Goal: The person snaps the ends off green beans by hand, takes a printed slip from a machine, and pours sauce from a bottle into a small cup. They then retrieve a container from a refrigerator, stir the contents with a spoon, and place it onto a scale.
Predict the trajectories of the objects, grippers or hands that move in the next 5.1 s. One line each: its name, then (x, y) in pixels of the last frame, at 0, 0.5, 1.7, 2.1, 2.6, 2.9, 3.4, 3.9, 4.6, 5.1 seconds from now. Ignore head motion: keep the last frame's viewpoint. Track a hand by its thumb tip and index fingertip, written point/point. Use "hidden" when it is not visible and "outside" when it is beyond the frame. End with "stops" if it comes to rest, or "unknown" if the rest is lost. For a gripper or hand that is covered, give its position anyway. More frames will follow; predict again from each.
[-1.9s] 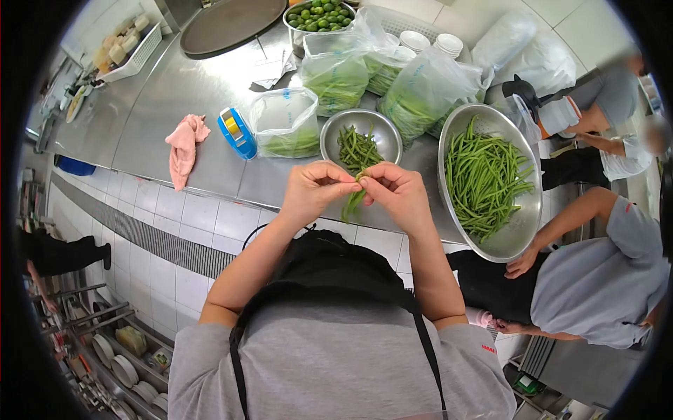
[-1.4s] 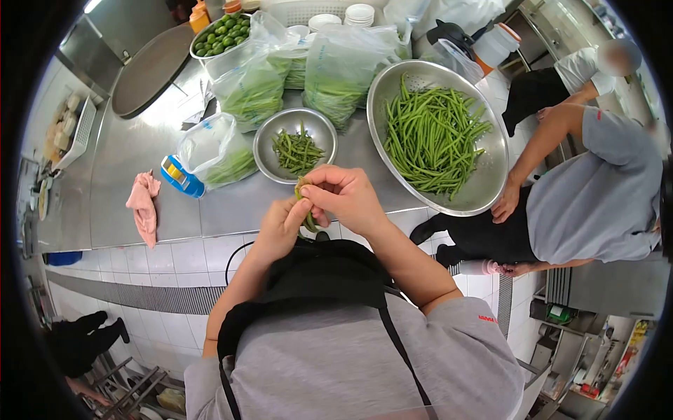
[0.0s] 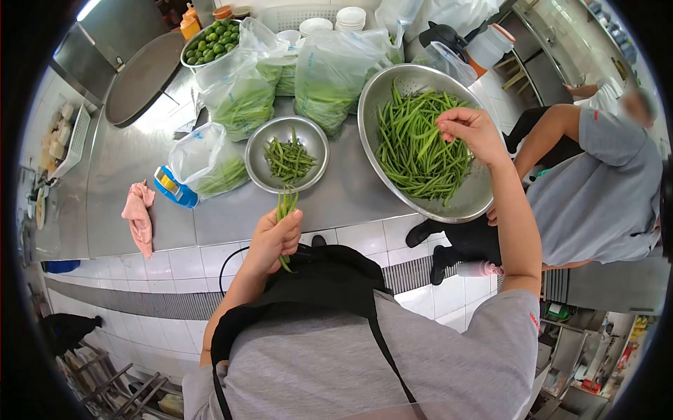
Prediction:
bunch of green beans: (286, 223) (284, 179) (253, 190) (256, 197) (247, 204) (250, 202) (252, 207) (238, 188) (238, 180) (245, 176)
left hand: (296, 205)/(291, 220) (308, 175)/(314, 175) (267, 197)/(269, 203) (262, 201)/(257, 210) (258, 206)/(259, 218) (262, 204)/(262, 217) (262, 207)/(264, 221) (237, 171)/(243, 156) (237, 161)/(236, 151) (244, 154)/(244, 145)
right hand: (441, 124)/(438, 123) (322, 163)/(316, 156) (264, 184)/(251, 170) (272, 187)/(267, 182) (282, 154)/(276, 147) (269, 183)/(256, 172) (286, 151)/(282, 144) (286, 167)/(282, 161) (286, 149)/(289, 147) (285, 141)/(284, 145)

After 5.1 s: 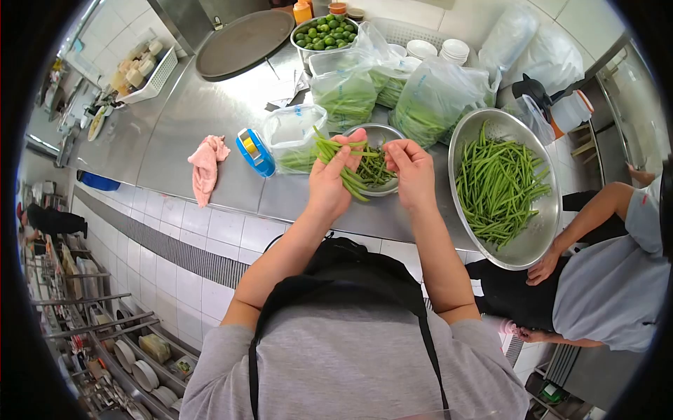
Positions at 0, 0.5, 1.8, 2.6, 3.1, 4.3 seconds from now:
bunch of green beans: (341, 165) (351, 161) (352, 148) (343, 139) (343, 140) (294, 87)
left hand: (346, 145)/(349, 137) (350, 139)/(355, 131) (346, 129)/(350, 120) (336, 118)/(341, 110) (336, 120)/(340, 111) (272, 131)/(268, 119)
right hand: (385, 146)/(382, 150) (380, 147)/(378, 149) (381, 150)/(378, 151) (364, 177)/(363, 174) (377, 163)/(377, 158) (292, 76)/(294, 76)

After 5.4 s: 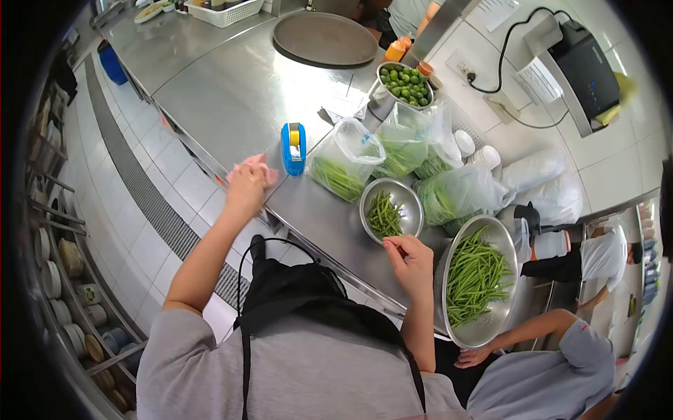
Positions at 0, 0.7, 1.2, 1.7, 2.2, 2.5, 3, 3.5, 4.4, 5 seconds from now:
pink cloth: (256, 172) (406, 288) (433, 284) stops
bunch of green beans: hidden hidden hidden hidden hidden hidden (446, 263) (408, 238) (377, 240) (395, 230)
left hand: (259, 175)/(260, 164) (396, 272)/(397, 268) (405, 266)/(400, 271) (399, 268)/(395, 272) (424, 279)/(427, 276) (417, 281)/(418, 280) (463, 247)/(464, 240) (424, 207)/(425, 207) (406, 234)/(405, 230) (408, 234)/(406, 239)
right hand: (388, 240)/(388, 237) (396, 282)/(408, 267) (484, 265)/(486, 262) (491, 252)/(491, 251) (470, 269)/(468, 265) (469, 260)/(469, 255) (456, 253)/(459, 251) (428, 226)/(429, 222) (419, 241)/(422, 230) (423, 225)/(420, 226)

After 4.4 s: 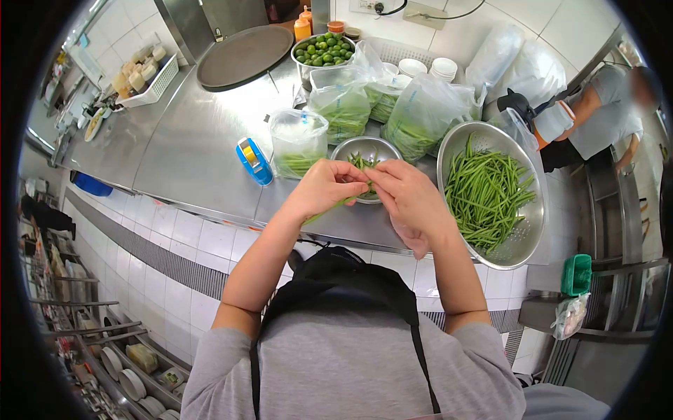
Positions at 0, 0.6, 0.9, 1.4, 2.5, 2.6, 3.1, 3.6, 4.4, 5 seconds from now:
bunch of green beans: (339, 202) (352, 184) (344, 183) (343, 164) (309, 82) (300, 88) hidden hidden hidden hidden
bunch of green beans: hidden hidden hidden hidden hidden hidden hidden hidden (442, 180) (456, 174)
left hand: (365, 182)/(366, 179) (365, 181)/(369, 187) (357, 172)/(365, 179) (346, 143)/(357, 146) (313, 88)/(315, 85) (306, 86)/(305, 86) (307, 118)/(302, 116) (377, 203)/(374, 205) (459, 163)/(466, 166) (472, 182)/(471, 186)
right hand: (379, 182)/(375, 170) (377, 165)/(375, 167) (406, 147)/(403, 146) (368, 173)/(362, 173) (389, 154)/(383, 153) (387, 160)/(380, 160) (380, 164)/(379, 154) (491, 193)/(490, 190) (470, 208)/(475, 207) (473, 204)/(472, 202)

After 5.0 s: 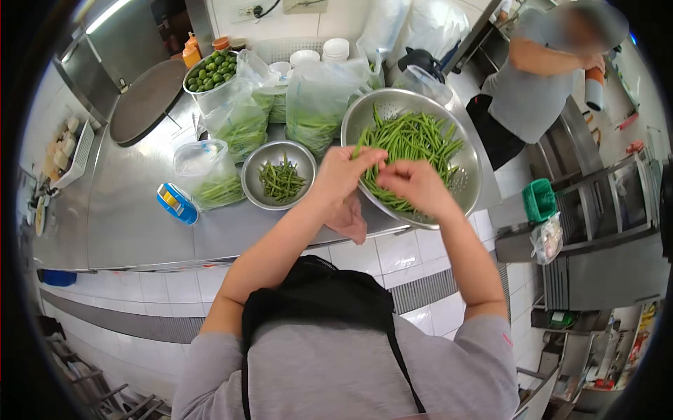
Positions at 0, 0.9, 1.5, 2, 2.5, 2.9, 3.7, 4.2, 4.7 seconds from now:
bunch of green beans: (357, 151) (339, 146) (319, 156) (246, 193) (240, 192) (259, 189) (256, 183) (251, 180) (229, 177)
left hand: (377, 153)/(379, 158) (355, 135)/(363, 138) (343, 151)/(345, 165) (265, 181)/(270, 192) (254, 184)/(260, 195) (262, 195)/(262, 202) (253, 163)/(262, 164) (222, 153)/(230, 153) (214, 153)/(224, 158)
right hand: (386, 176)/(386, 173) (411, 142)/(407, 138) (374, 134)/(367, 125) (280, 171)/(275, 168) (272, 173)/(271, 169) (272, 183)/(259, 171) (276, 179)/(273, 171) (277, 180)/(272, 185) (286, 175)/(297, 173)

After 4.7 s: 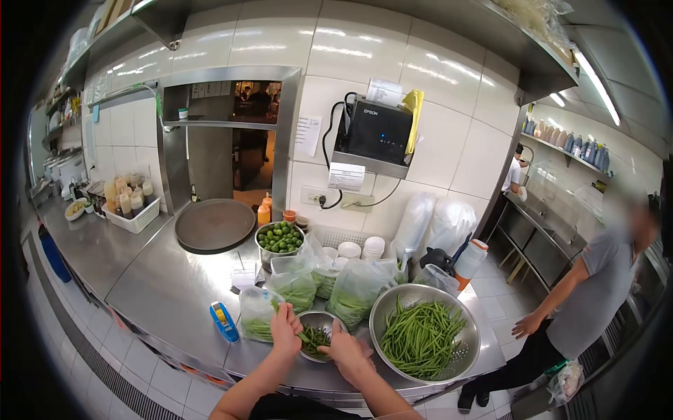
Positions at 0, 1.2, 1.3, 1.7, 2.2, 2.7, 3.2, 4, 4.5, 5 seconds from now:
bunch of green beans: (288, 321) (238, 289) (232, 261) (203, 267) (128, 372) hidden hidden hidden hidden hidden
printed paper slip: (385, 92) (345, 108) (315, 139) (238, 271) (159, 368) hidden hidden hidden hidden hidden
left hand: (282, 302)/(288, 308) (250, 279)/(255, 282) (240, 246)/(254, 240) (218, 253)/(219, 237) (138, 365)/(123, 348) unknown
right hand: (325, 334)/(333, 335) (360, 95)/(362, 76) (330, 124)/(328, 105) (246, 241)/(241, 248) (118, 320)/(114, 306) unknown

